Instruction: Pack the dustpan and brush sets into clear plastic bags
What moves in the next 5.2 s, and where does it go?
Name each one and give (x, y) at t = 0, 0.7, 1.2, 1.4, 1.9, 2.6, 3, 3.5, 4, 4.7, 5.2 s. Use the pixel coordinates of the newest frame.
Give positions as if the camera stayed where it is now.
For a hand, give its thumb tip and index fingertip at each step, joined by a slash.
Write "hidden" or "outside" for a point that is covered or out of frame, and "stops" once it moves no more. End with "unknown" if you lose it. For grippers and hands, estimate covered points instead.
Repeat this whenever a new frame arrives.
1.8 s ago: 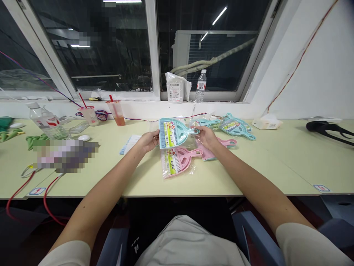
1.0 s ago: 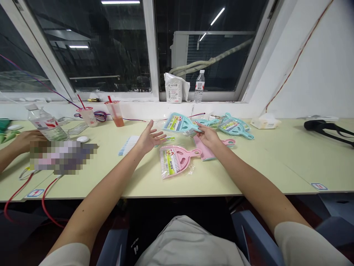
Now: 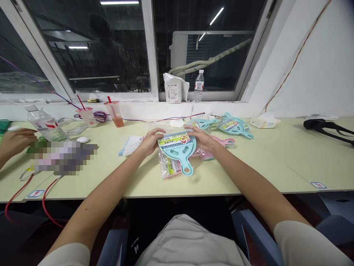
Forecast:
teal dustpan and brush set in clear bag: (178, 149) (181, 148) (177, 148) (177, 149) (178, 154) (178, 149) (178, 145) (179, 142) (180, 142) (184, 141) (188, 141)
left hand: (165, 136)/(165, 133) (165, 134)/(167, 136) (170, 137)/(161, 137) (170, 137)/(162, 136) (172, 139)/(166, 137) (168, 133)/(161, 132) (165, 132)/(160, 132) (162, 130)/(157, 129) (163, 130)/(160, 131) (165, 133)/(165, 128) (167, 138)/(169, 136)
right hand: (187, 135)/(185, 128) (188, 134)/(192, 132) (186, 133)/(189, 134) (186, 133)/(184, 134) (176, 140)/(174, 144) (189, 130)/(191, 133) (189, 126)/(194, 136) (192, 124)/(190, 128) (193, 123)/(191, 128) stops

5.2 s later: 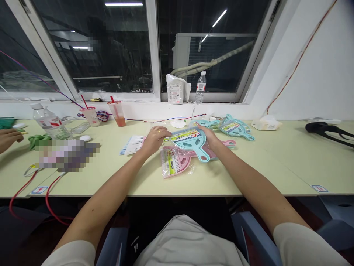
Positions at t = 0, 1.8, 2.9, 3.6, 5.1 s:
teal dustpan and brush set in clear bag: (189, 141) hidden (175, 157) stops
pink brush with white bristles: (136, 145) (132, 142) (134, 140) (168, 127) (212, 145)
left hand: (168, 138)/(171, 136) (156, 138)/(158, 137) (157, 139)/(157, 142) (183, 141)/(189, 140) (171, 135)/(175, 132)

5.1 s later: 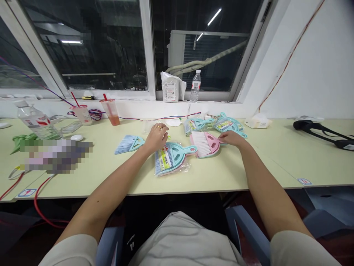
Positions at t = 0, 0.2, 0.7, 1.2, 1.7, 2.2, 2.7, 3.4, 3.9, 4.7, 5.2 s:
pink brush with white bristles: (206, 143) (205, 140) (201, 118) (179, 134) (180, 135) (190, 123) (187, 127) (187, 128) (186, 135) (184, 140) (184, 139)
pink dustpan: (207, 146) (206, 143) (200, 120) (178, 134) (180, 134) (190, 124) (187, 128) (187, 130) (186, 136) (184, 141) (183, 141)
yellow-green label card: (162, 138) (162, 138) (162, 138) (162, 138) (162, 138) (162, 138) (161, 138) (157, 126) (175, 136) (174, 140) (174, 140)
left hand: (165, 134)/(170, 131) (165, 133)/(169, 130) (169, 127)/(169, 124) (174, 132)/(172, 128) (175, 135)/(174, 128) (160, 132)/(162, 131) (154, 137)/(149, 136) (148, 121)/(152, 120) (179, 123)/(176, 117) (176, 128)/(172, 124) (172, 125)/(172, 125)
right hand: (220, 141)/(218, 141) (220, 138)/(219, 137) (216, 124)/(220, 124) (194, 136)/(192, 135) (194, 136)/(196, 136) (202, 130)/(205, 130) (200, 132)/(203, 132) (201, 132)/(203, 131) (198, 134)/(199, 133) (195, 137)/(196, 136) (194, 137)/(196, 136)

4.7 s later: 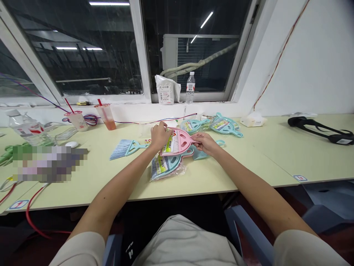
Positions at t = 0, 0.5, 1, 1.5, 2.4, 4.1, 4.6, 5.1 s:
pink brush with white bristles: (180, 142) (180, 141) (180, 141) (180, 142) (185, 132) (143, 124) (146, 123) (159, 131)
pink dustpan: (180, 143) (180, 143) (180, 143) (180, 144) (184, 134) (142, 126) (145, 124) (158, 131)
yellow-green label card: (170, 143) (170, 142) (172, 141) (173, 142) (177, 132) (139, 125) (141, 123) (153, 130)
clear plastic bag: (145, 131) (145, 131) (145, 131) (145, 131) (145, 131) hidden (166, 125) (179, 128)
left hand: (172, 130)/(168, 127) (168, 128)/(168, 128) (169, 127)/(169, 127) (169, 129)/(168, 129) (139, 127)/(140, 128) (134, 127)/(135, 126) (136, 126)/(137, 125) (147, 132)/(148, 131)

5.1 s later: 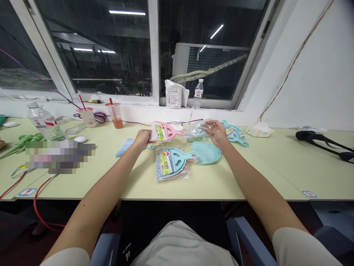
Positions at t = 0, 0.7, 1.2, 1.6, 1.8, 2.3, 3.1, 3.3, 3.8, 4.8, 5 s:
pink brush with white bristles: (165, 132) (169, 131) (176, 134) (177, 133) (178, 132) (181, 134) (173, 132) (177, 141) (182, 149) (180, 151) (181, 153)
pink dustpan: (164, 133) (168, 132) (175, 134) (176, 134) (177, 133) (180, 136) (173, 134) (176, 142) (182, 149) (180, 151) (181, 153)
yellow-green label card: (160, 132) (164, 131) (171, 134) (172, 134) (173, 132) (177, 134) (165, 132) (171, 136) (180, 141) (178, 143) (176, 143)
clear plastic bag: (191, 130) (188, 132) (183, 135) (181, 134) (181, 133) (178, 135) (173, 132) (176, 139) (181, 147) (179, 151) (180, 152)
left hand: (154, 133)/(155, 131) (157, 133)/(159, 130) (163, 135)/(165, 132) (164, 133)/(166, 132) (165, 133)/(167, 132) (163, 132)/(159, 132) (158, 129)/(156, 128) (162, 129)/(161, 130) (166, 132)/(165, 131) (169, 137)/(166, 132) (172, 138)/(168, 133)
right hand: (206, 130)/(210, 124) (197, 136)/(199, 129) (193, 140)/(192, 131) (194, 135)/(193, 130) (197, 132)/(195, 130) (199, 134)/(200, 131) (198, 131)/(200, 132) (200, 129)/(199, 128) (192, 137)/(192, 133) (191, 137)/(190, 136) (185, 139)/(182, 139)

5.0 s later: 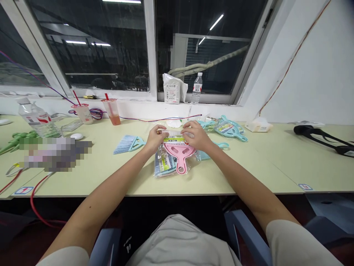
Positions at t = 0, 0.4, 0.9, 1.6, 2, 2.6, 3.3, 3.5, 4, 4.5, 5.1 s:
pink brush with white bristles: (179, 149) (180, 153) (179, 147) (180, 141) (182, 140) (175, 124) (179, 142) (171, 154) stops
pink dustpan: (179, 149) (180, 153) (179, 147) (180, 142) (182, 141) (175, 126) (179, 143) (171, 156) stops
yellow-green label card: (175, 140) (171, 141) (175, 137) (176, 133) (179, 132) (167, 122) (173, 142) (165, 155) (163, 156) stops
clear plastic bag: (179, 149) (179, 153) (178, 146) (179, 141) (182, 140) (174, 124) (178, 142) (171, 156) stops
teal brush with blue bristles: (130, 144) (130, 144) (130, 144) (130, 144) (130, 144) (130, 144) (130, 144) (130, 144) (130, 144) (124, 143) (137, 131)
left hand: (170, 134)/(166, 129) (171, 135)/(168, 129) (166, 130)/(163, 125) (161, 124)/(162, 126) (164, 126)/(163, 126) (157, 122)/(155, 123) (155, 127)/(156, 124) (151, 127)/(153, 125) (146, 142)/(150, 140) (144, 145)/(148, 143) (150, 135)/(155, 130)
right hand: (183, 135)/(180, 135) (175, 138)/(172, 140) (189, 131)/(188, 134) (193, 128)/(193, 126) (192, 126)/(192, 125) (186, 134)/(188, 134) (197, 141)/(192, 138) (187, 149)/(182, 148) (185, 153)/(181, 149) (184, 153)/(181, 147) (223, 152)/(215, 146)

